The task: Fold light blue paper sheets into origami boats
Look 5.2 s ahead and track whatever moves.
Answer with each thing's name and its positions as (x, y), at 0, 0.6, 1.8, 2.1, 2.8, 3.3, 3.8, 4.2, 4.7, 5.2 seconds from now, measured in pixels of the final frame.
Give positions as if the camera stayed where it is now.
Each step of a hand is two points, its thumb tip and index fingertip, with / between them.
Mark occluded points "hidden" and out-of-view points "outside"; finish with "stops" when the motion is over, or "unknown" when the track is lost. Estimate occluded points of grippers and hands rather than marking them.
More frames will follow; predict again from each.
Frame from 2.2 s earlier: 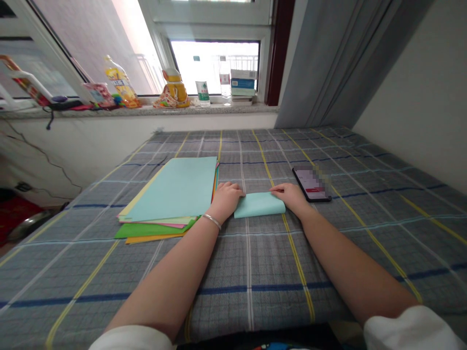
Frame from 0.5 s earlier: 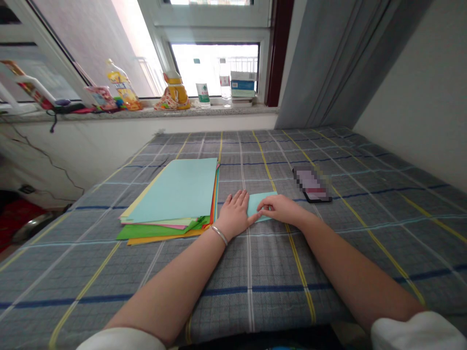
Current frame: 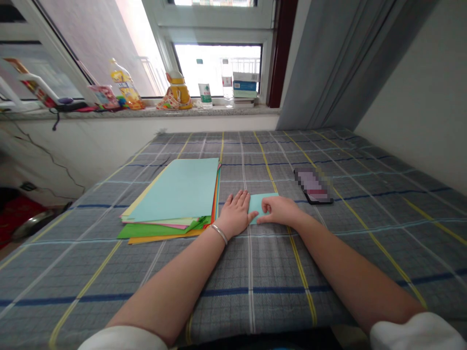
light blue folded paper sheet: (258, 205) (261, 208) (259, 208) (254, 206) (260, 202) (258, 196) (255, 193) (248, 182) (257, 191) (255, 197)
left hand: (256, 212)/(251, 195) (260, 222)/(252, 195) (240, 225)/(237, 197) (253, 228)/(240, 196) (259, 206)/(255, 209) (257, 207)/(255, 209) (244, 198)/(243, 200) (235, 190)/(234, 193) (251, 202)/(252, 203) (254, 205)/(253, 208)
right hand: (257, 222)/(266, 213) (273, 224)/(285, 215) (282, 221)/(285, 212) (263, 220)/(262, 219) (266, 205)/(265, 208) (264, 208)/(263, 210) (274, 202)/(273, 205) (280, 193)/(281, 193) (268, 201)/(265, 201) (261, 209)/(258, 209)

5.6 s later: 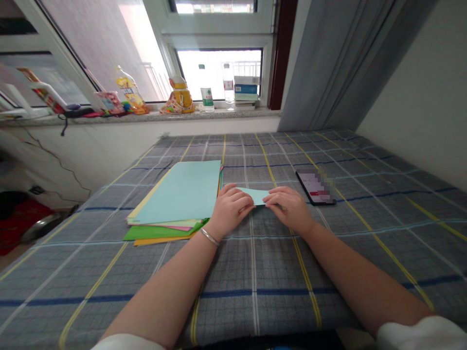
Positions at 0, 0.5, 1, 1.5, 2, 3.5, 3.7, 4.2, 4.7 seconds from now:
light blue folded paper sheet: (258, 196) (259, 193) (260, 196) (259, 198) (262, 193) (255, 191) (259, 190) (264, 190) (271, 209)
left hand: (255, 205)/(251, 208) (246, 200)/(242, 201) (246, 201)/(243, 203) (248, 203)/(244, 203) (249, 201)/(245, 187) (247, 199)/(248, 197) (253, 205)/(252, 207) (242, 196)/(245, 183) (259, 236)/(264, 215)
right hand: (268, 204)/(266, 207) (280, 195)/(281, 198) (284, 194)/(284, 196) (284, 193)/(285, 195) (287, 190)/(286, 192) (283, 192)/(284, 194) (278, 196)/(279, 189) (287, 189)/(286, 186) (286, 194)/(285, 193)

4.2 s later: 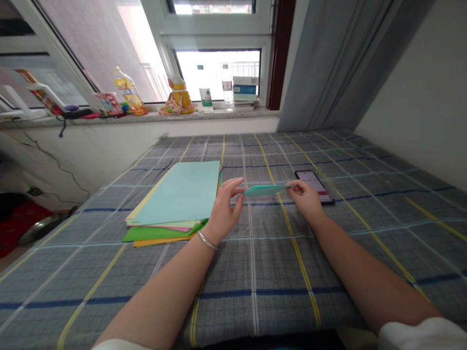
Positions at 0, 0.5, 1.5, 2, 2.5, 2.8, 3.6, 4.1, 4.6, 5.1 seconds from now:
light blue folded paper sheet: (263, 190) (270, 209) (261, 200) (259, 201) (259, 202) (260, 202) (261, 199) (261, 203) stops
left hand: (241, 196)/(244, 183) (258, 236)/(263, 215) (248, 204)/(250, 200) (243, 198)/(227, 175) (248, 211)/(248, 192) (251, 221)/(252, 198) (255, 214)/(259, 198) (254, 219)/(256, 202) (258, 220)/(263, 212) (251, 209)/(257, 204)
right hand: (286, 189)/(286, 186) (285, 194)/(284, 193) (274, 219)/(265, 215) (272, 227)/(267, 231) (268, 213)/(266, 217) (265, 208)/(272, 212) (269, 206)/(272, 209) (272, 207)/(272, 204) stops

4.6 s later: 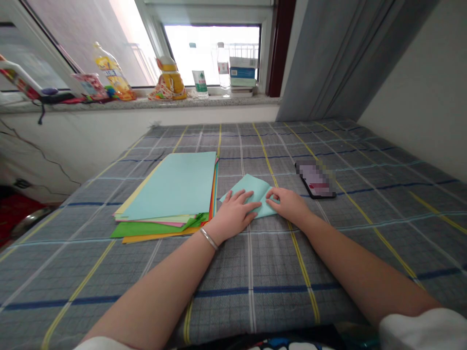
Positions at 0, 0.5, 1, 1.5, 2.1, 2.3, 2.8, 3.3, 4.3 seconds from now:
left hand: (256, 215)/(261, 206) (249, 204)/(255, 197) (256, 210)/(258, 196) (256, 211)/(262, 200) (258, 212)/(262, 199) (254, 213)/(257, 197) (245, 203)/(250, 194) (256, 214)/(262, 202) (256, 218)/(261, 203)
right hand: (268, 201)/(268, 200) (268, 201)/(268, 199) (269, 202)/(270, 199) (268, 201)/(270, 200) (260, 209)/(264, 201) (260, 210)/(265, 202) (260, 211)/(265, 201) (261, 211)/(265, 200) (270, 214)/(267, 197)

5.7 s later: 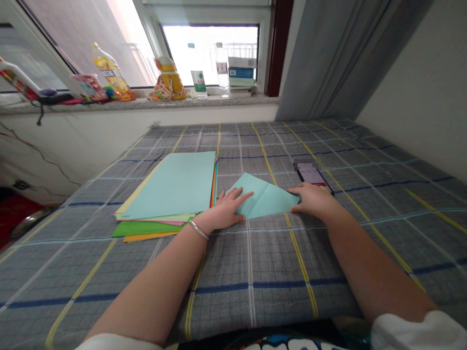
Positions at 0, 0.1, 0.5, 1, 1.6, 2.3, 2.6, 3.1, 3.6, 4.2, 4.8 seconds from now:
light blue folded paper sheet: (260, 197) (260, 197) (259, 197) (257, 197) (256, 189) (255, 187) (255, 186) (251, 183) (246, 184) (242, 181) (254, 186)
left hand: (241, 216)/(252, 193) (239, 217)/(251, 193) (242, 218)/(251, 196) (252, 211)/(252, 195) (257, 215)/(256, 210) (259, 205)/(257, 206) (257, 202)/(256, 203) (250, 195)/(251, 197) (239, 189)/(241, 191) (230, 183)/(231, 184) (246, 194)/(247, 196)
right hand: (292, 208)/(288, 191) (292, 209)/(287, 187) (282, 214)/(263, 189) (274, 212)/(257, 192) (266, 209)/(264, 210) (265, 203)/(263, 205) (266, 201)/(263, 203) (271, 198)/(264, 198) (275, 196)/(272, 198) (279, 195)/(278, 198) (269, 194)/(267, 195)

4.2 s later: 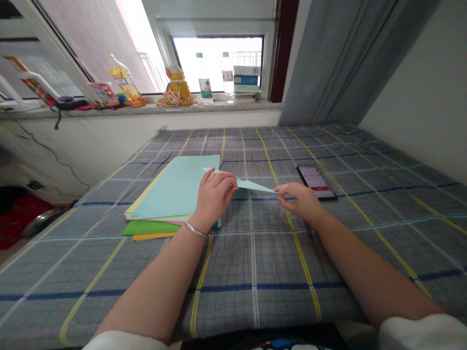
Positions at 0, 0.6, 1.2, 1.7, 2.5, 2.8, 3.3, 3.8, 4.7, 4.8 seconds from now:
light blue folded paper sheet: (246, 184) (258, 189) (255, 190) (258, 188) (259, 190) (259, 189) (258, 188) (257, 191) (254, 177) (253, 179)
left hand: (235, 185)/(235, 186) (250, 196)/(251, 198) (257, 203)/(256, 205) (253, 200)/(252, 201) (256, 202)/(254, 205) (252, 201)/(249, 203) (242, 197)/(242, 199) (260, 209)/(261, 204) (237, 180)/(237, 184) (239, 181)/(239, 186)
right hand: (282, 198)/(281, 200) (273, 196)/(270, 197) (265, 204)/(263, 207) (269, 202)/(267, 205) (275, 201)/(273, 203) (282, 195)/(280, 198) (286, 192)/(285, 195) (272, 203)/(268, 204) (272, 192)/(284, 171) (273, 191)/(274, 175)

